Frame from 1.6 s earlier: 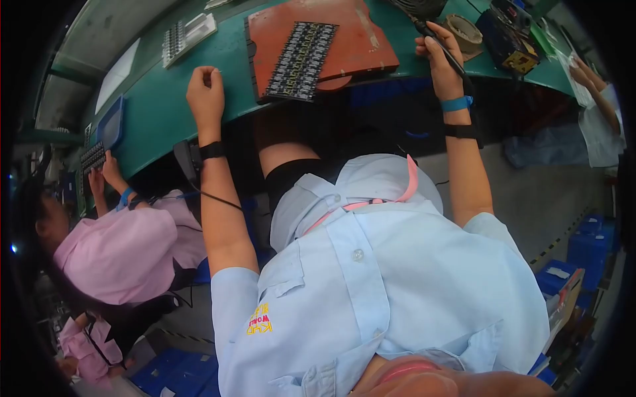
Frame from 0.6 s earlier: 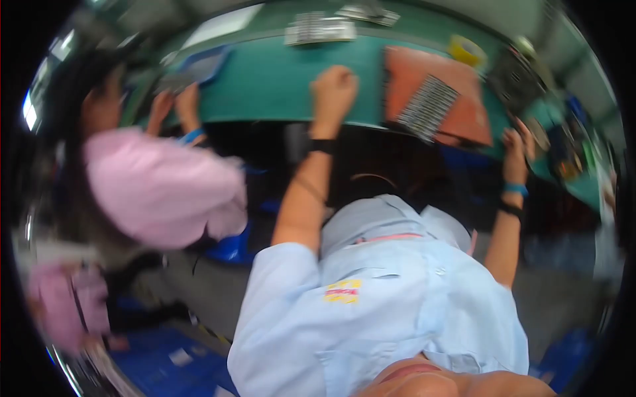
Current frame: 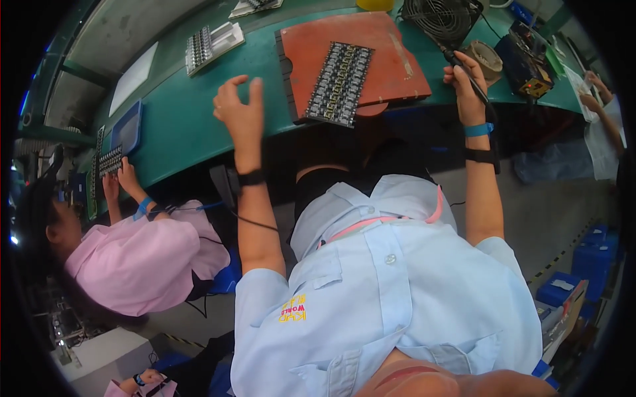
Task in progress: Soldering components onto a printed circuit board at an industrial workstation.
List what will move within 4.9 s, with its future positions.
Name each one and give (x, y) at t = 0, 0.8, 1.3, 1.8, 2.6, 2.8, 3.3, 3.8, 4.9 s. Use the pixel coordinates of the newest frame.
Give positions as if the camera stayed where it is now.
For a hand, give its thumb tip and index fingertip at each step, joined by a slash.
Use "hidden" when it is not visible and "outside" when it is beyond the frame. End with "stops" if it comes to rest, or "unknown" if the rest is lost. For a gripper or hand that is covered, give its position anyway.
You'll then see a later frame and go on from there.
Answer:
black circuit board panel: (340, 84) (338, 76) (272, 64) outside outside outside outside outside (156, 86)
black-handled soldering iron: (458, 66) (455, 64) (448, 74) (444, 79) (442, 79) (443, 79) (441, 77) (442, 75) (441, 71)
left hand: (257, 82)/(244, 80) (343, 113)/(323, 79) (271, 103)/(243, 76) (247, 21)/(220, 19) (260, 4)/(235, 8) (252, 7)/(228, 10) (252, 4)/(227, 7) (306, 2)/outside (180, 94)/(160, 94)
right hand: (456, 70)/(453, 55) (457, 67)/(454, 54) (449, 81)/(447, 66) (449, 87)/(446, 74) (448, 90)/(445, 77) (450, 89)/(445, 76) (450, 88)/(445, 76) (447, 85)/(440, 74) (449, 80)/(445, 66)

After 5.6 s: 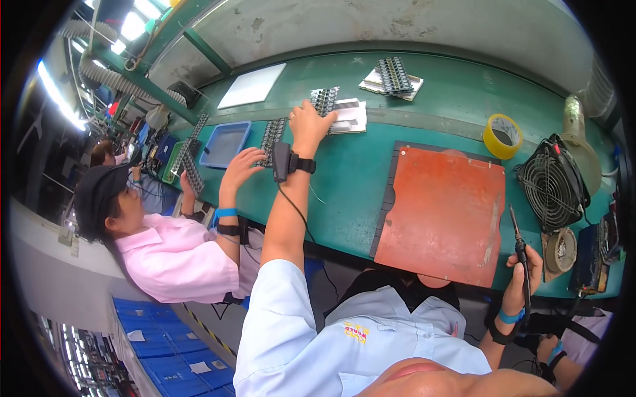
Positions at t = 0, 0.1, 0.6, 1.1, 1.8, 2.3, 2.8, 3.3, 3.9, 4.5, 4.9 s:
black circuit board panel: (322, 105) (330, 107) (440, 220) (439, 222) (435, 230) (433, 222) (433, 222) (433, 222) (432, 224) (433, 216) (433, 216)
black-handled soldering iron: (521, 250) (520, 249) (520, 246) (526, 252) (475, 223) (491, 226) (501, 254) (474, 277) (472, 238) (497, 254) (506, 282)
thin silver solder wire: (316, 195) (316, 195) (316, 195) (316, 195) (316, 195) (316, 195) (334, 211) (365, 218) (347, 215) (383, 220) (397, 222)
left hand: (337, 115)/(306, 102) (345, 120)/(312, 102) (424, 248)/(428, 195) (425, 254)/(425, 200) (424, 279)/(418, 227) (336, 221)/(344, 199) (379, 267)/(383, 260) (433, 305)/(438, 299) (408, 266)/(408, 265) (421, 277)/(421, 276) (429, 277)/(428, 278)
right hand: (519, 264)/(526, 245) (519, 265)/(526, 245) (518, 261)/(526, 241) (523, 267)/(533, 246) (473, 236)/(478, 210) (487, 243)/(494, 218) (493, 277)/(504, 248) (459, 307)/(476, 277) (454, 274)/(461, 239) (477, 280)/(486, 254) (499, 306)/(514, 275)

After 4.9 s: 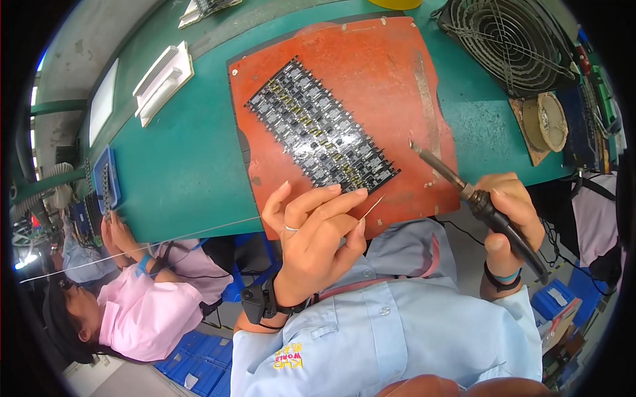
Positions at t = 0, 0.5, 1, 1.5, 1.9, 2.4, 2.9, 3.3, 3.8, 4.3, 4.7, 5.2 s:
black-handled soldering iron: (481, 204) (477, 215) (462, 225) (461, 228) (454, 188) (401, 133) (384, 135) (380, 136) (378, 137) (375, 138) (374, 140) (374, 130)
thin silver solder wire: (204, 231) (211, 225) (201, 225) (203, 231) (199, 208) (200, 232) (199, 208) (198, 189) (203, 189) (201, 178) (198, 188) (198, 204)
left hand: (356, 220)/(351, 228) (351, 222)/(343, 232) (342, 224)/(333, 234) (339, 224)/(332, 235) (329, 222)/(329, 221) (323, 212)/(321, 195) (341, 200)/(342, 189) (340, 201)/(340, 189) (336, 201)/(340, 193) (331, 202)/(340, 192) (329, 202)/(336, 193) (312, 214)/(300, 198)
right hand: (478, 247)/(492, 191) (474, 251)/(493, 208) (461, 260)/(477, 219) (461, 262)/(478, 220) (451, 247)/(463, 202) (407, 179)/(384, 152) (399, 179)/(374, 160) (393, 179)/(373, 164) (391, 181)/(370, 165) (389, 181)/(369, 163) (388, 183)/(369, 166) (392, 170)/(368, 153)

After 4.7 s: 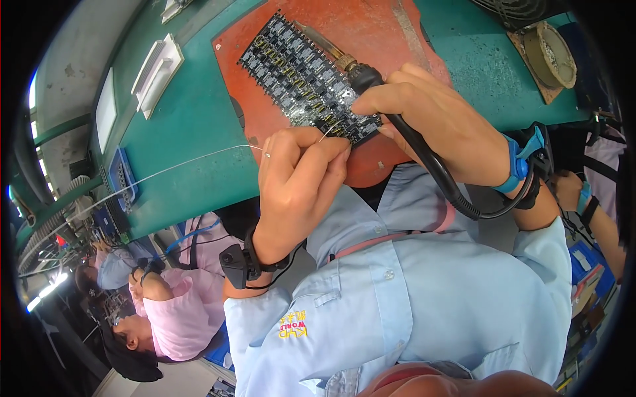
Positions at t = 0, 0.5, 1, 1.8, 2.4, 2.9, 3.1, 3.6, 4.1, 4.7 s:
black-handled soldering iron: (366, 81) (365, 73) (381, 110) (465, 145) (450, 177) (431, 174) (429, 173) stops
thin silver solder wire: (199, 157) (203, 171) (210, 170) (207, 182) (199, 171) (203, 175) (204, 173) (202, 168) (200, 169) (198, 171)
left hand: (334, 153)/(338, 142) (318, 167)/(301, 151) (365, 182)/(358, 176) (343, 170)/(336, 175) (333, 161)/(330, 166) (334, 160)/(331, 169) (334, 158)/(332, 166) (333, 159)/(331, 163) unknown
right hand: (390, 125)/(361, 105) (392, 112)/(361, 94) (388, 159)/(371, 133) (472, 197)/(471, 139) (452, 205)/(467, 168) (442, 194)/(445, 167) stops

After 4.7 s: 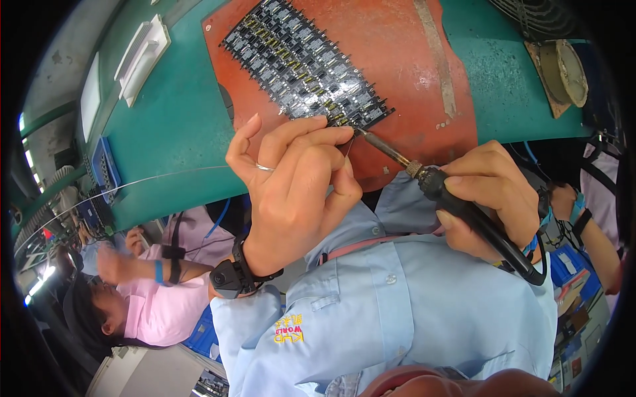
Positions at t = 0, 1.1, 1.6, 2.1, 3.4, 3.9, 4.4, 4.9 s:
black-handled soldering iron: (433, 184) (549, 124) (422, 94) (420, 129) (414, 165) (412, 161) (412, 160) (413, 155)
thin silver solder wire: (179, 172) (166, 152) (163, 181) (172, 151) (171, 168) (168, 165) (167, 165) (169, 156)
left hand: (333, 160)/(332, 166) (331, 154)/(327, 160) (292, 156)/(288, 161) (305, 160)/(292, 161) (313, 155)/(307, 158) (312, 155)/(306, 158) (308, 157)/(305, 157) (313, 153)/(310, 151)
right hand: (446, 204)/(453, 181) (550, 151)/(564, 124) (427, 145)/(431, 80) (426, 182)/(439, 115) (438, 183)/(422, 152) (435, 192)/(429, 150) (436, 193)/(433, 147) (438, 186)/(434, 143)

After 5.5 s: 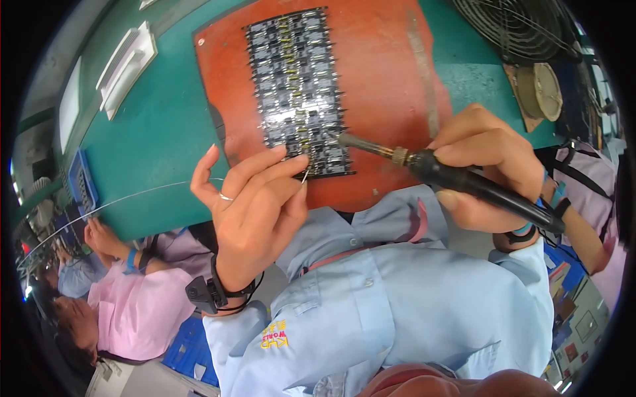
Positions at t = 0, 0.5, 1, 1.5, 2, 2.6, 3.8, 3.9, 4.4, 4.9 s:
black-handled soldering iron: (424, 166) (451, 161) (429, 164) (407, 159) (434, 166) hidden hidden hidden hidden hidden
thin silver solder wire: (154, 189) (166, 182) (166, 193) (167, 183) (167, 180) (115, 161) (165, 192) stops
left hand: (300, 183)/(299, 186) (300, 171)/(293, 166) (310, 169)/(308, 166) (310, 166)/(308, 160) (309, 168)/(309, 161) (297, 147)/(290, 149) unknown
right hand: (455, 199)/(458, 157) (458, 190)/(463, 150) (447, 194)/(446, 153) (428, 189)/(429, 151) (443, 196)/(446, 154) unknown

